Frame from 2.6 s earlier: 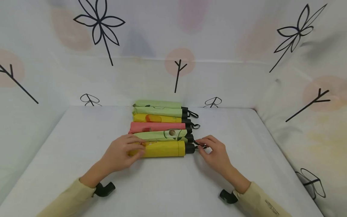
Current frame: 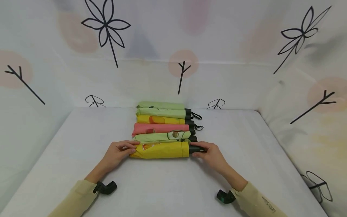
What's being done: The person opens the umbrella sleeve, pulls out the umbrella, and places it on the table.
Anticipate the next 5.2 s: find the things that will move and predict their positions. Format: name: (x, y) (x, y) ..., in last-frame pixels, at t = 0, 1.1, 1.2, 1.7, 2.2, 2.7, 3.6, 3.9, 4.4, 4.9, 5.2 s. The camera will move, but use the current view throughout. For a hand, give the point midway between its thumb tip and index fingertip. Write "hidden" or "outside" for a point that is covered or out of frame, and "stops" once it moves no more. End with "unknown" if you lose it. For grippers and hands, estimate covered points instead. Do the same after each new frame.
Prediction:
black and pink folded umbrella: (194, 149) (195, 150) (196, 150) (198, 149) (201, 148) (202, 149) (205, 149) stops
right hand: (196, 150) (195, 152) (196, 151) (203, 150) (206, 149) (211, 149) (214, 150) (214, 150) (218, 149) (229, 147) (234, 147)

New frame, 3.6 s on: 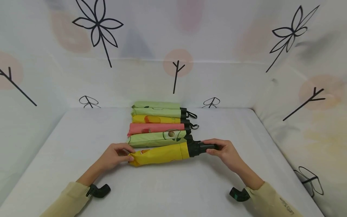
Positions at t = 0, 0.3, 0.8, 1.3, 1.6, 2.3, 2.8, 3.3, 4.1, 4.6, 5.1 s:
yellow umbrella sleeve: (160, 154) (159, 154) (158, 153) (151, 152) (151, 153) (152, 153) stops
black and pink folded umbrella: (200, 148) (200, 148) (200, 148) (201, 146) (202, 147) (208, 146) (215, 145) (219, 144) (230, 143) (238, 144) (239, 149)
left hand: (138, 156) (137, 156) (137, 155) (129, 153) (129, 153) (130, 153) (130, 152) (131, 152) (133, 152) stops
right hand: (209, 148) (210, 148) (213, 147) (224, 144) (228, 145) (239, 143) (246, 142) (256, 141) (267, 141) (274, 145) (274, 148)

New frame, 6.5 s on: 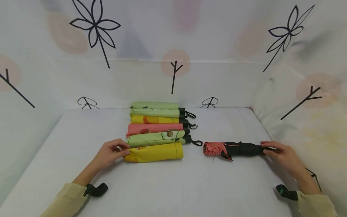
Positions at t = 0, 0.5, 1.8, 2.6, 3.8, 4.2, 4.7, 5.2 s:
left hand: (133, 151) (130, 147) (140, 140) stops
right hand: (268, 149) (269, 141) (210, 135) (190, 135) (191, 141) stops

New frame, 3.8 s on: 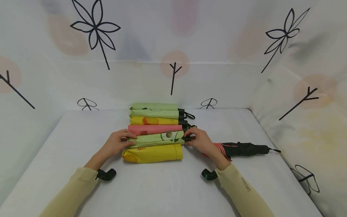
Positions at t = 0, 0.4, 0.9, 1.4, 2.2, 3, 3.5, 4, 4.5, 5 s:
black and yellow folded umbrella: (187, 139) (187, 140) (187, 140) (187, 139) (188, 136) (189, 135) (190, 135) (193, 134) (196, 132) (200, 131)
right hand: (190, 141) (190, 142) (191, 142) (190, 142) (193, 136) (193, 136) (196, 136) (203, 133) (208, 131) (216, 128)

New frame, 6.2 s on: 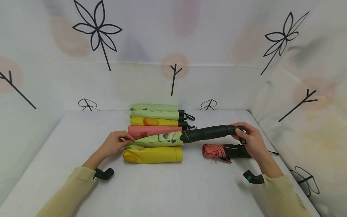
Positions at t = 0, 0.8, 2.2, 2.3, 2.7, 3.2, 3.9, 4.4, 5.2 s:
black and yellow folded umbrella: (210, 133) (222, 132) (235, 138) (235, 139) (235, 139) (233, 140) stops
left hand: (137, 143) (137, 142) (138, 143) (138, 143) (138, 143) (138, 143) (138, 142) (138, 138) (139, 126)
right hand: (239, 127) (256, 128) (272, 135) (271, 136) (269, 136) (265, 138) (262, 142) (263, 135) (225, 130)

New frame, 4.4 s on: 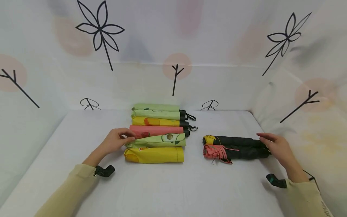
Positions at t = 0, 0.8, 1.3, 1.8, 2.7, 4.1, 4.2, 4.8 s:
black folded umbrella: (187, 133) (187, 133) (187, 133) (186, 133) (187, 132) (189, 127) (189, 127) (192, 126)
left hand: (140, 138) (140, 126) (143, 128) (143, 128) (142, 129) stops
right hand: (265, 136) (226, 130) (202, 129) (192, 132) (190, 134) (195, 127) (197, 126) (203, 125)

